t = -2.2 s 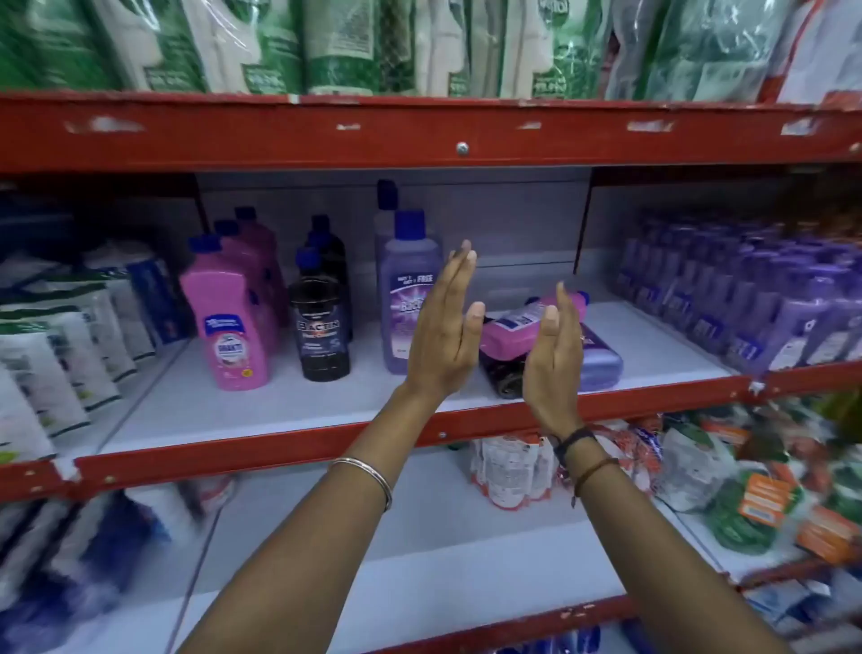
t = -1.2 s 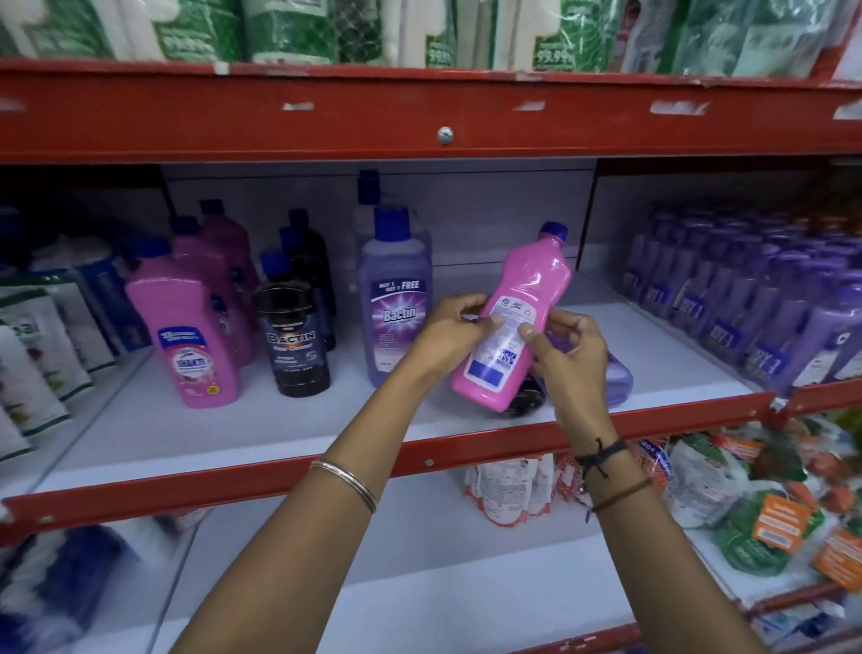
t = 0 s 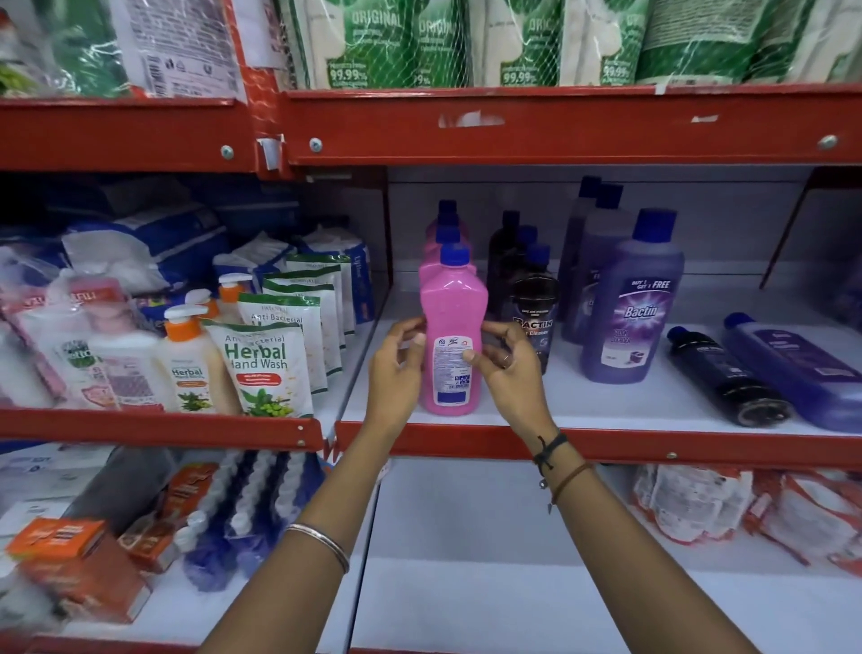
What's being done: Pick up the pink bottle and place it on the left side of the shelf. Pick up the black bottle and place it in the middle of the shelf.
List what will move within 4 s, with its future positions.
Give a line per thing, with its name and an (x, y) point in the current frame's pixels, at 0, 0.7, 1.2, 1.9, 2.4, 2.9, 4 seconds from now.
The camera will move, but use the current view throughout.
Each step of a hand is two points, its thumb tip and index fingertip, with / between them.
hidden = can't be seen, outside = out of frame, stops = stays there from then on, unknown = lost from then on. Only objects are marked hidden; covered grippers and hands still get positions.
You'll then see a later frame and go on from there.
black bottle with blue cap: (726, 376) (726, 376) (726, 376) (721, 377) (745, 354) (596, 336) (548, 346)
left hand: (426, 336)/(429, 320) (430, 352)/(423, 326) (457, 336)/(440, 308) (721, 378)/(695, 365) (726, 384)/(715, 328) (578, 375)/(569, 320) (523, 395)/(519, 331)
right hand: (464, 353)/(476, 331) (467, 346)/(465, 331) (538, 353)/(535, 344) (741, 364)/(743, 377) (748, 357)/(755, 354) (602, 356)/(614, 327) (572, 355)/(563, 335)

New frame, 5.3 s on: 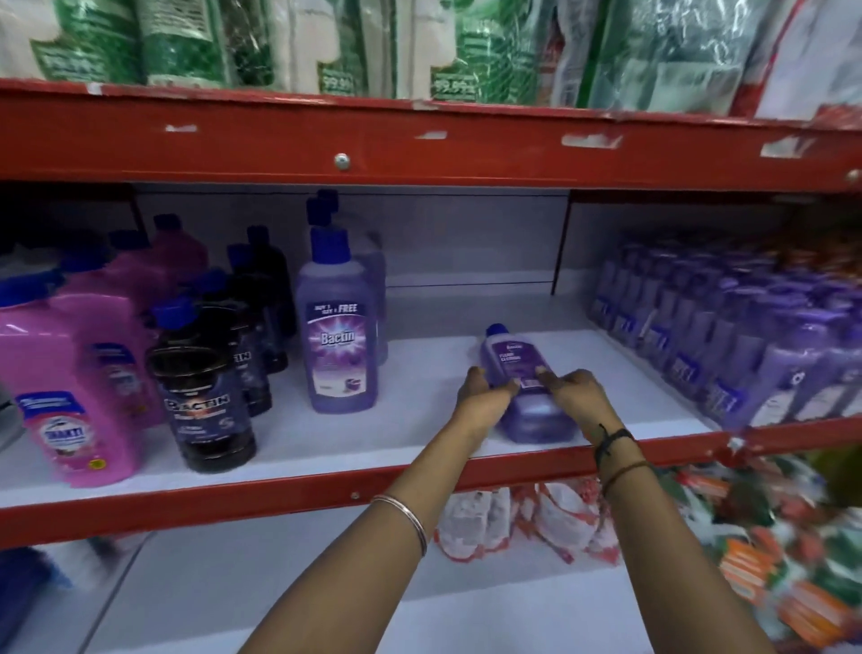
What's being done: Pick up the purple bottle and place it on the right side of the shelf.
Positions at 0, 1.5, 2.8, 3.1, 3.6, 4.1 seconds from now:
purple bottle with blue cap: (525, 384) (337, 365) (331, 366) (329, 372) stops
left hand: (521, 385)/(501, 375) (297, 407)/(298, 384) (238, 389)/(295, 347) (234, 409)/(282, 360) (108, 455)/(152, 400) (60, 414)/(148, 365)
right hand: (537, 368)/(551, 397) (359, 397)/(369, 383) (398, 376)/(374, 362) (397, 385)/(373, 367) (350, 443)/(368, 384) (193, 386)/(190, 371)

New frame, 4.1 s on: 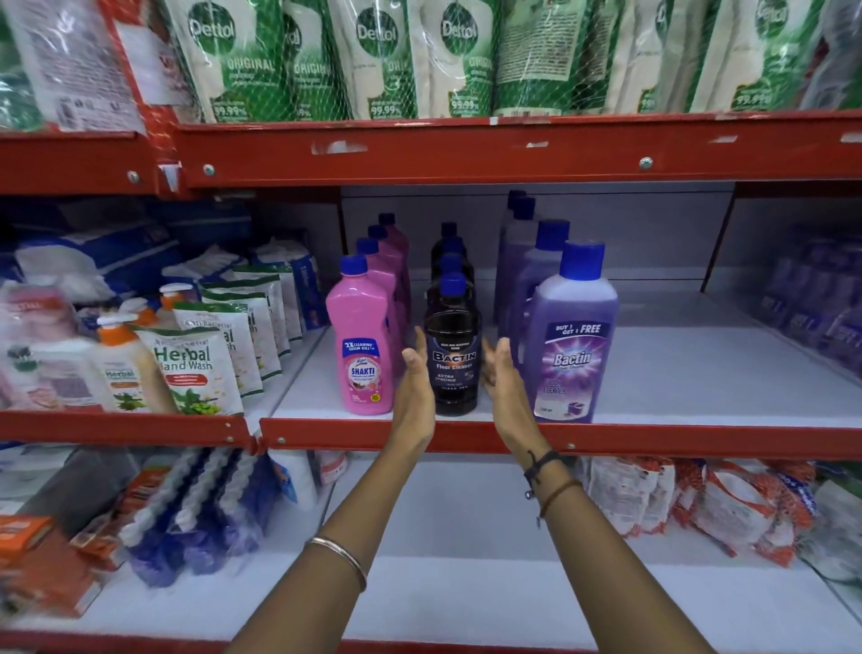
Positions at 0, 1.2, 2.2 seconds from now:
left hand: (418, 346)/(424, 324) (281, 354)/(325, 320) (260, 370)/(315, 334)
right hand: (491, 336)/(464, 329) (385, 354)/(382, 337) (386, 351)/(378, 343)

